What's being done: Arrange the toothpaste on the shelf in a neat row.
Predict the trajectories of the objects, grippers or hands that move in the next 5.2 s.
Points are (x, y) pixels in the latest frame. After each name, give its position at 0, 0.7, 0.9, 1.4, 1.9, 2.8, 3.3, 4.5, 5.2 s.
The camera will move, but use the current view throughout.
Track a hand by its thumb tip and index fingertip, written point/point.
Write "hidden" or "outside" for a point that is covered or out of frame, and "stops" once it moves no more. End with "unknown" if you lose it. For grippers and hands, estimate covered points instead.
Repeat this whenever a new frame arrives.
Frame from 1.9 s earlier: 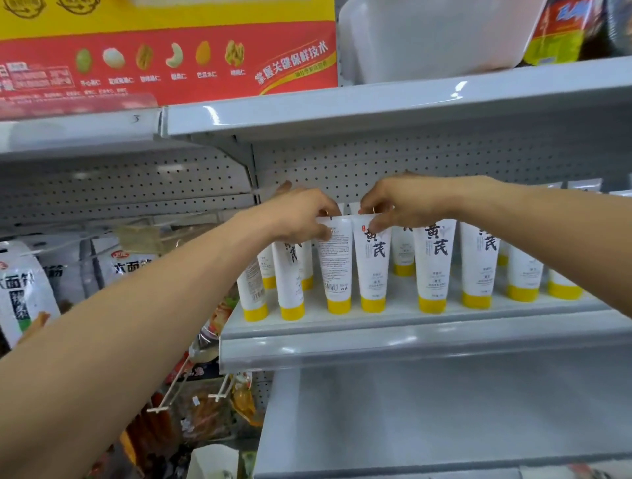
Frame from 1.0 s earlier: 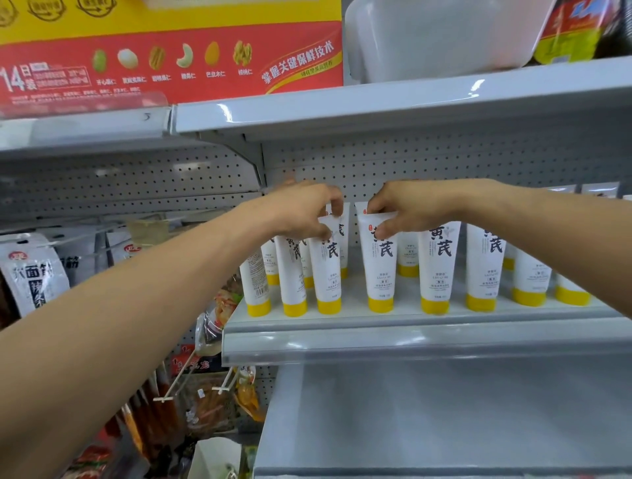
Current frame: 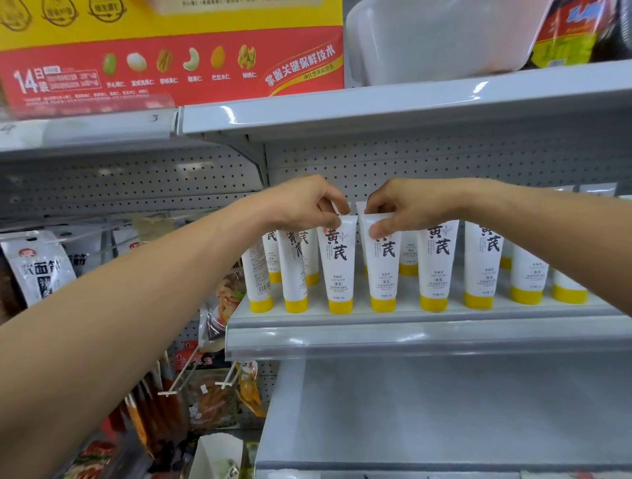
white tube with yellow cap: (257, 276) (257, 276) (249, 264) (236, 267) (242, 265) (257, 268) (257, 268) (257, 268) (257, 259)
white tube with yellow cap: (272, 255) (272, 255) (272, 255) (272, 255) (272, 255) (255, 214) (258, 217) (264, 213) (264, 213)
white tube with yellow cap: (310, 255) (310, 255) (310, 255) (310, 255) (310, 255) (282, 211) (285, 215) (297, 219) (297, 219)
left hand: (341, 223)/(350, 216) (214, 223)/(261, 205) (207, 231)/(255, 220) (255, 228)/(261, 228) (259, 230)/(261, 233) (268, 223)/(274, 216) (265, 222)/(271, 214) (231, 193)/(233, 181) (268, 304)/(249, 272)
right hand: (368, 233)/(370, 230) (310, 201)/(297, 198) (300, 207)/(277, 205) (279, 231)/(283, 233) (279, 228)/(286, 233) (293, 218)/(293, 215) (289, 214)/(289, 212) (286, 190)/(281, 177) (268, 311)/(279, 285)

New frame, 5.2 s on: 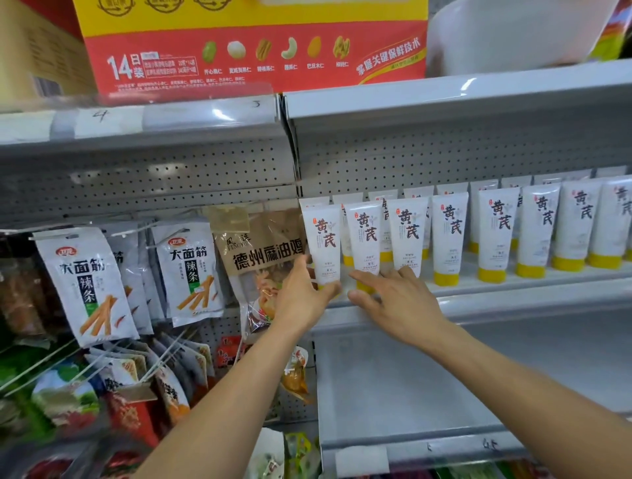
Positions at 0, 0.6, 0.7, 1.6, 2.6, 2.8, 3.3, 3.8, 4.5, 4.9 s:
left hand: (343, 284)/(316, 256) (338, 286)/(317, 265) (338, 287)/(316, 264) (428, 293)/(422, 266) (535, 297)/(518, 266) (530, 287)/(515, 259) (539, 287)/(503, 265) (530, 290)/(504, 263) outside/(621, 255) (625, 274)/(591, 251)
right hand: (351, 289)/(351, 267) (349, 293)/(349, 276) (350, 295)/(348, 275) (454, 285)/(434, 272) (552, 268)/(531, 262) (557, 273)/(530, 266) (552, 279)/(519, 265) (564, 286)/(521, 270) outside/(626, 253) outside/(607, 257)

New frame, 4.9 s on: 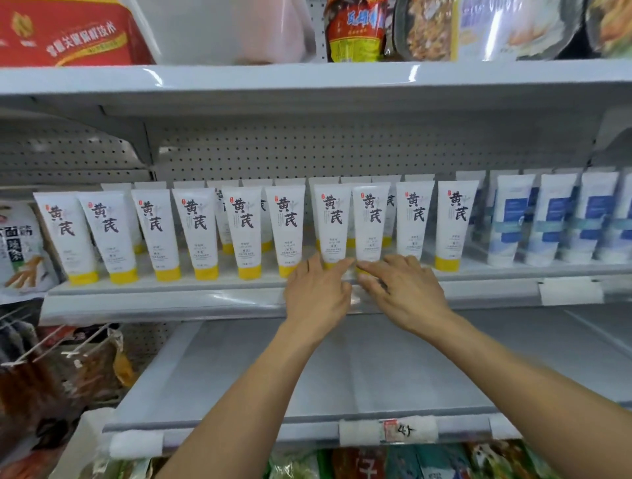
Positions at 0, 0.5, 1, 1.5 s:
left hand: (343, 280)/(349, 255) (347, 274)/(344, 252) (400, 282)/(392, 258) (435, 273)/(423, 245)
right hand: (361, 272)/(358, 262) (357, 271)/(357, 264) (422, 267)/(415, 262) (443, 266)/(432, 254)

